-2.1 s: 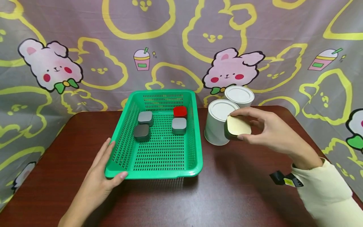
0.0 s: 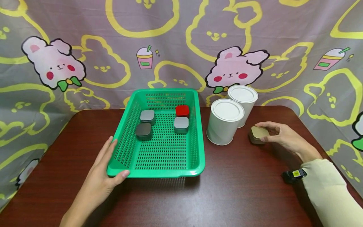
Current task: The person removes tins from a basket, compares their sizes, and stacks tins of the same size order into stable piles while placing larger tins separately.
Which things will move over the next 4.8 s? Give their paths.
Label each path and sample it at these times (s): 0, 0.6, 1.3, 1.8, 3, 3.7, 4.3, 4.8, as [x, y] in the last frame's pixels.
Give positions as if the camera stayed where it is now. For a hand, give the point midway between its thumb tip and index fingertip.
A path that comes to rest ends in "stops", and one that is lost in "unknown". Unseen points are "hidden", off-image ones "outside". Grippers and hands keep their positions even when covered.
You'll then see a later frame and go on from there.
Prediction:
right hand: [258, 133] [258, 132] [261, 127] [263, 119] [211, 102] [178, 111] [169, 114] [170, 116]

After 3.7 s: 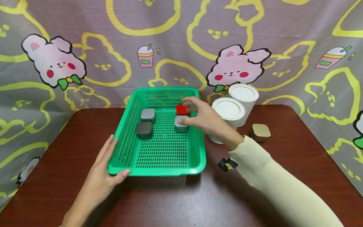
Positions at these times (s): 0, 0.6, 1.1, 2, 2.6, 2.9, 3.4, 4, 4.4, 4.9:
silver square tin: [181, 124] hidden hidden [174, 126] [173, 127] [172, 128] [171, 129] [170, 128] [168, 124] [170, 123]
right hand: [179, 110] [170, 113] [171, 115] [171, 124] [169, 127] [169, 126] [171, 126] [169, 125] stops

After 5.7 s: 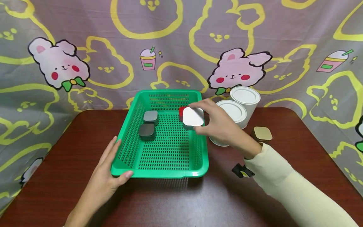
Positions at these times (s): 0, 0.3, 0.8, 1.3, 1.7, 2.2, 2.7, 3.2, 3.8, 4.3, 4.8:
silver square tin: [193, 118] [213, 118] [245, 121] [265, 122] [266, 124] [266, 127] stops
right hand: [192, 117] [212, 117] [244, 121] [264, 121] [266, 123] [267, 126] [267, 127] [268, 125] [270, 113] [252, 100] [221, 95]

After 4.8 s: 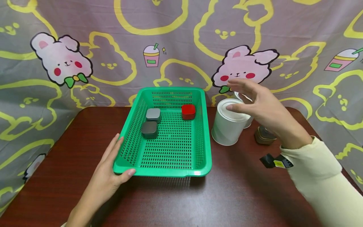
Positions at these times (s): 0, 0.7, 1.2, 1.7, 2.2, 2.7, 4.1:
red square tin: [188, 112] [188, 112] [188, 112] [188, 112] [188, 112] [183, 111] [178, 116]
right hand: [226, 94] [197, 97] [183, 100] [179, 103] [177, 106] [178, 107] [178, 111]

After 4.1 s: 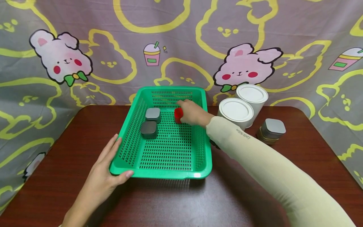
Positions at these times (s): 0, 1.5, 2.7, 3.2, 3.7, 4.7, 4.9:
red square tin: [179, 115] [173, 124] [170, 118] [171, 112] [189, 106] [262, 108] [271, 110]
right hand: [179, 111] [176, 123] [171, 117] [173, 111] [191, 104] [265, 106] [273, 108]

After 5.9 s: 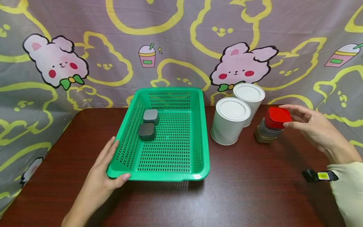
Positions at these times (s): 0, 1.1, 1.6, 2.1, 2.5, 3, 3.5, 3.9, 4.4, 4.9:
right hand: [281, 115] [282, 115] [288, 109] [281, 103] [262, 96] [229, 90] [202, 88] [186, 86] [170, 83] [156, 89]

